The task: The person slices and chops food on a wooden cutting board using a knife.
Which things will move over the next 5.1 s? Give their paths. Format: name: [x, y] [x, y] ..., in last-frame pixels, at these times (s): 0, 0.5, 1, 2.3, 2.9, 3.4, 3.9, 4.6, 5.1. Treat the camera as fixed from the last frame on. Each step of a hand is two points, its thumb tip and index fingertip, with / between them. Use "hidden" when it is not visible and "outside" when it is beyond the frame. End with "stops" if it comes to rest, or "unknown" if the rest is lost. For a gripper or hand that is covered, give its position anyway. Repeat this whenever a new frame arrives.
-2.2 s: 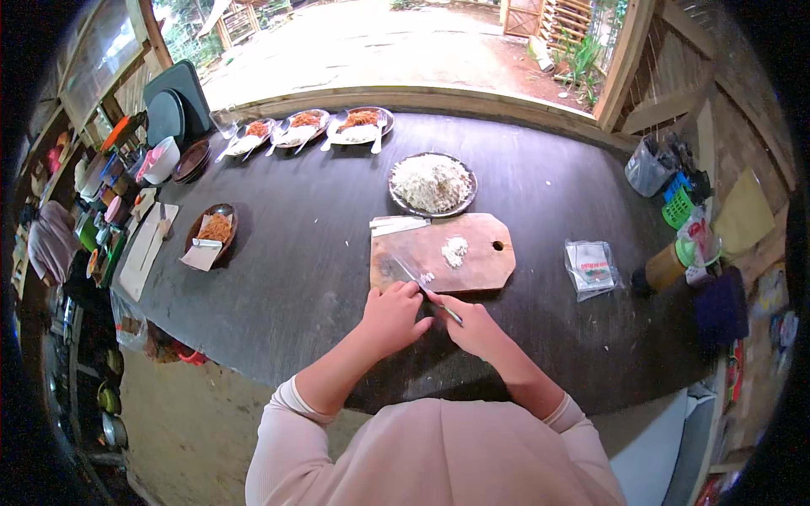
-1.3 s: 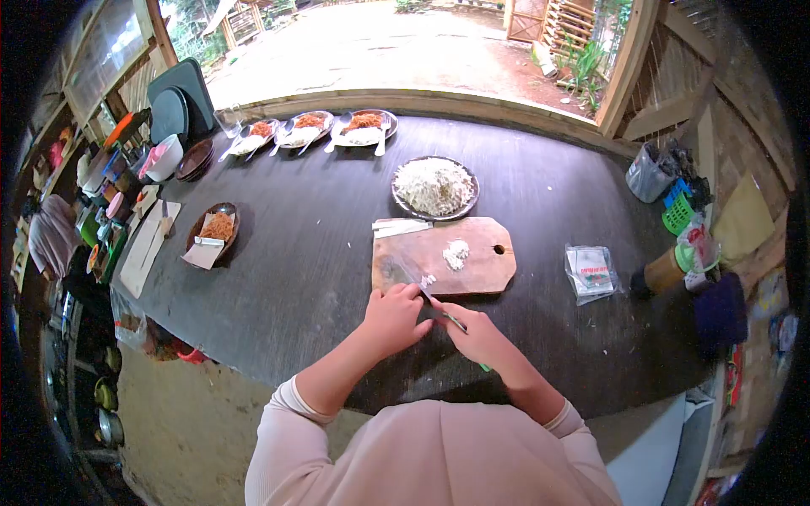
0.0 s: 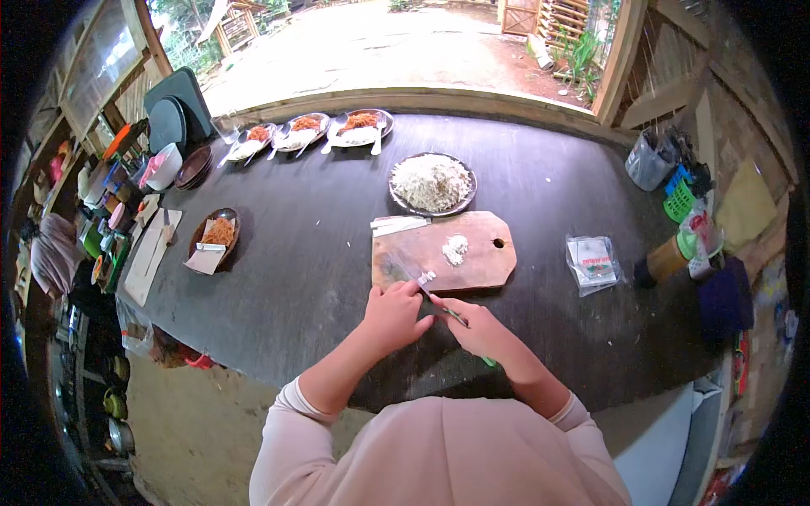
green-handled kitchen knife: [430, 296] [430, 294] [434, 292] [450, 286] [455, 280] [481, 307] [487, 287] [471, 284] [465, 287]
wooden cutting board: [443, 252] [443, 252] [443, 252] [443, 252] [443, 252] [443, 252] [441, 253] [441, 260] [437, 274]
bunch of long white food strips: [400, 225] [400, 225] [400, 225] [400, 225] [400, 225] [400, 225] [403, 225] [406, 230] [395, 244]
small cluster of diced white food: [428, 276] [428, 276] [428, 276] [431, 272] [436, 270] [445, 278] stops
left hand: [429, 319]/[413, 302] [428, 320]/[415, 301] [432, 319]/[417, 298] [436, 306]/[427, 281] [448, 300]/[454, 269] [401, 253]/[392, 230] [401, 241]/[400, 226] [403, 228]/[401, 221] [387, 246]/[386, 233]
right hand: [443, 311]/[431, 289] [446, 314]/[437, 297] [448, 309]/[435, 290] [458, 304]/[448, 284] [473, 311]/[468, 287] [492, 314]/[482, 291] [501, 301]/[490, 282] [488, 311]/[481, 289] [484, 313]/[477, 292]

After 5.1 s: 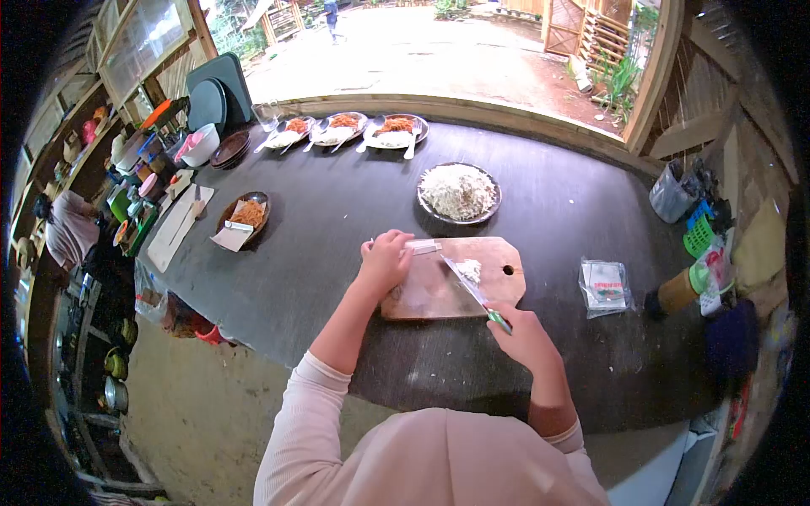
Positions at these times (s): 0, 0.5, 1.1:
green-handled kitchen knife: [476, 293] [468, 312] [473, 289]
left hand: [408, 246]/[409, 234] [412, 255]/[412, 251] [417, 263]/[417, 257]

